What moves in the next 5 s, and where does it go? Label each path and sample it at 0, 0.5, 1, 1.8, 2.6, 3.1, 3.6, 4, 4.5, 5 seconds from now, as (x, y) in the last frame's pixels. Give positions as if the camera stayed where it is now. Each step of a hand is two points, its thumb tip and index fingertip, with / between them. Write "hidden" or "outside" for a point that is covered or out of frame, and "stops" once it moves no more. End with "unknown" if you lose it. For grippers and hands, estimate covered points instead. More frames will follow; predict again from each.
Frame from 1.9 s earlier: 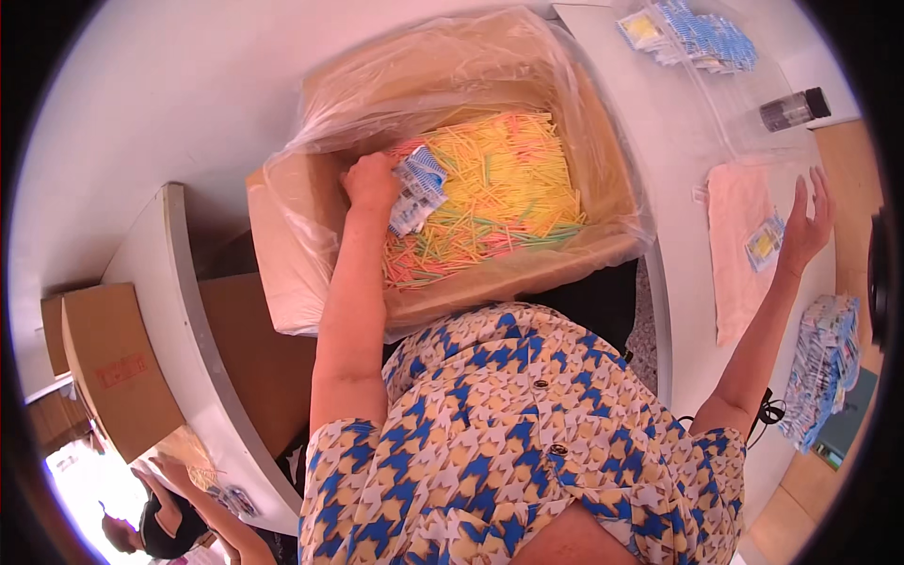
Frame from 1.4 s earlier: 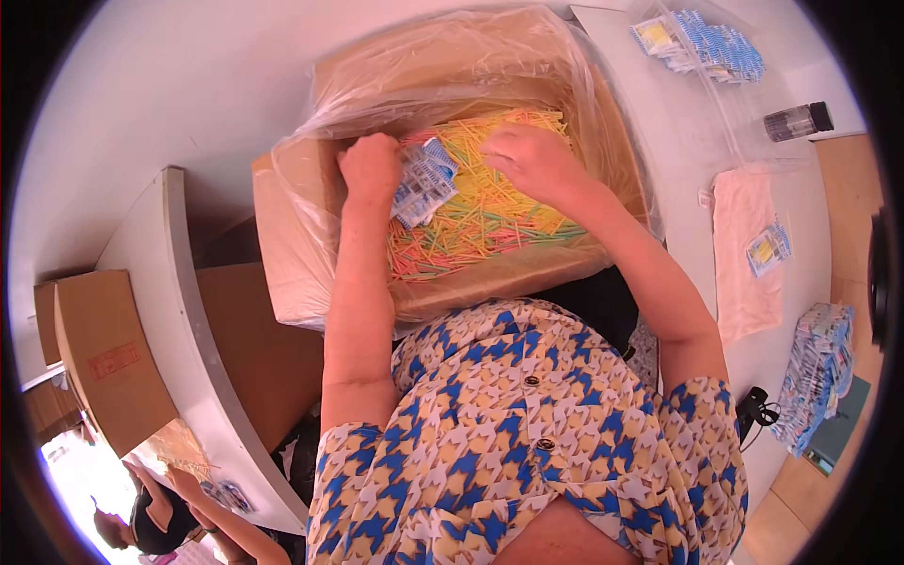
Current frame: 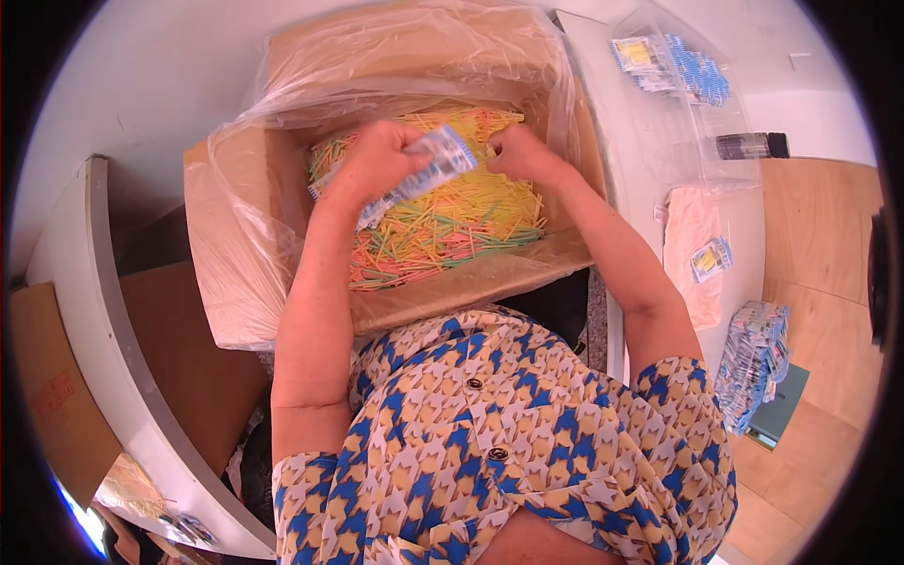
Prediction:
blue and white plastic packet: (435, 160) (486, 203) (467, 173) (465, 192) (456, 151) (456, 158) (478, 190) (479, 201) (472, 145) (477, 187)
bunch of yellow sticks: (493, 151) (488, 146) (491, 147) (495, 148) hidden hidden hidden hidden (467, 100) (480, 127)
left hand: (427, 158)/(431, 159) (482, 200)/(492, 194) (459, 170)/(468, 166) (465, 186)/(473, 182) (455, 159)/(475, 139) (460, 165)/(473, 153) (486, 186)/(494, 179) (488, 192)/(490, 191) (466, 139)/(481, 131) (478, 179)/(487, 175)
right hand: (495, 168)/(497, 164) (480, 163)/(475, 155) (498, 185)/(498, 183) (495, 163)/(496, 170) (464, 188)/(472, 108) (467, 178)/(470, 139) (478, 149)/(489, 152) (490, 158)/(500, 158) (471, 172)/(474, 116) (468, 188)/(465, 128)

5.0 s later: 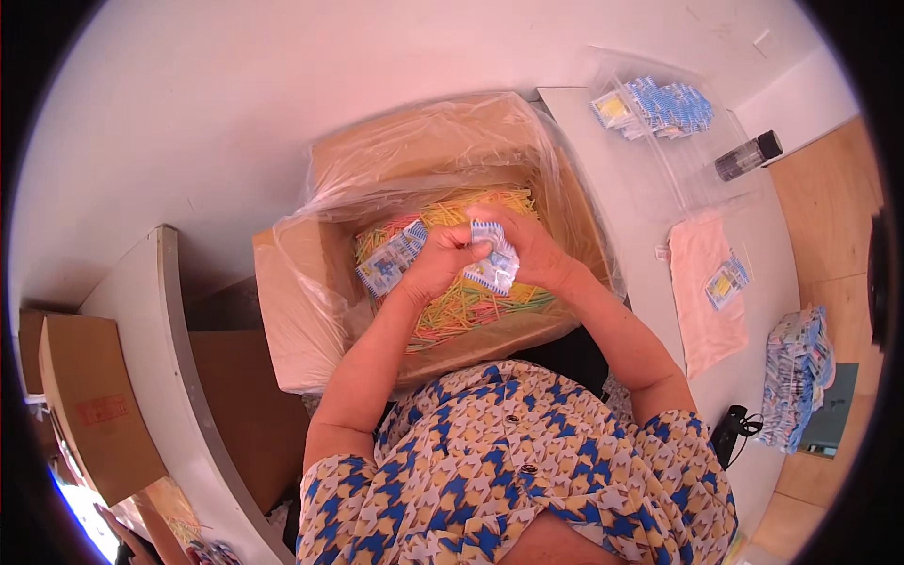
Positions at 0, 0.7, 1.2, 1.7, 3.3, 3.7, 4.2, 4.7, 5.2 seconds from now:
blue and white plastic packet: (492, 257) (504, 281) (492, 260) (475, 249) (461, 241) (462, 239) (462, 240) (495, 288) (503, 281)
bunch of yellow sticks: (485, 206) (504, 238) (534, 256) (534, 257) (503, 264) (502, 258) (484, 267) (494, 235) (511, 235)
left hand: (489, 250)/(497, 245) (501, 270)/(504, 269) (489, 257)/(497, 254) (476, 237)/(484, 236) (466, 228)/(480, 232) (466, 233)/(479, 241) (463, 236)/(469, 241) (497, 278)/(502, 279) (500, 272)/(495, 270)
right hand: (481, 259)/(470, 210) (497, 218)/(517, 228) (526, 246)/(536, 247) (522, 244)/(533, 249) (488, 247)/(496, 253) (492, 241)/(497, 252) (480, 250)/(492, 261) (489, 245)/(497, 241) (488, 236)/(502, 237)

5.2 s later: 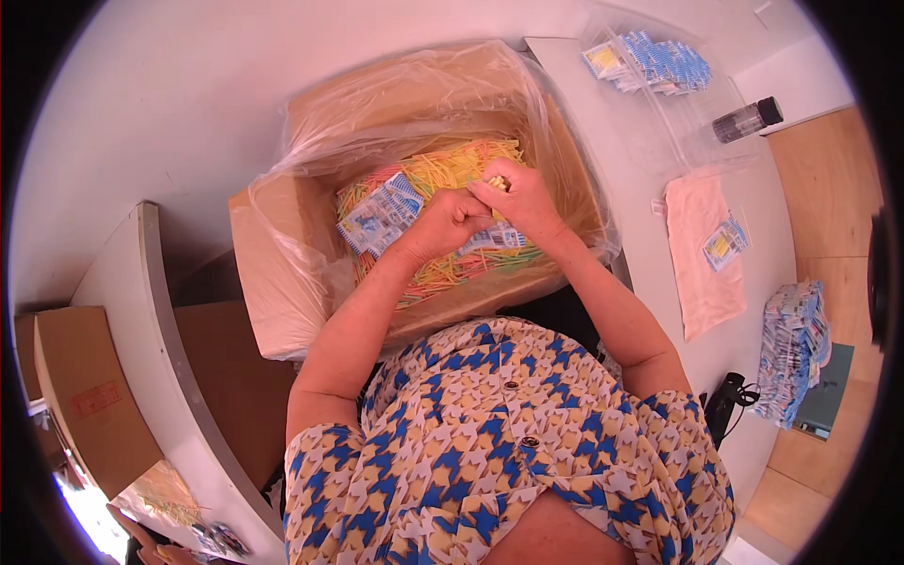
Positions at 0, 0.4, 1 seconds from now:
blue and white plastic packet: (492, 234) (479, 209) (485, 204)
bunch of yellow sticks: (499, 185) (531, 194) (523, 192)
left hand: (487, 225)/(483, 223) (477, 198)/(485, 198) (483, 208)/(489, 202)
right hand: (474, 187)/(489, 188) (520, 177)/(531, 181) (508, 173)/(520, 177)

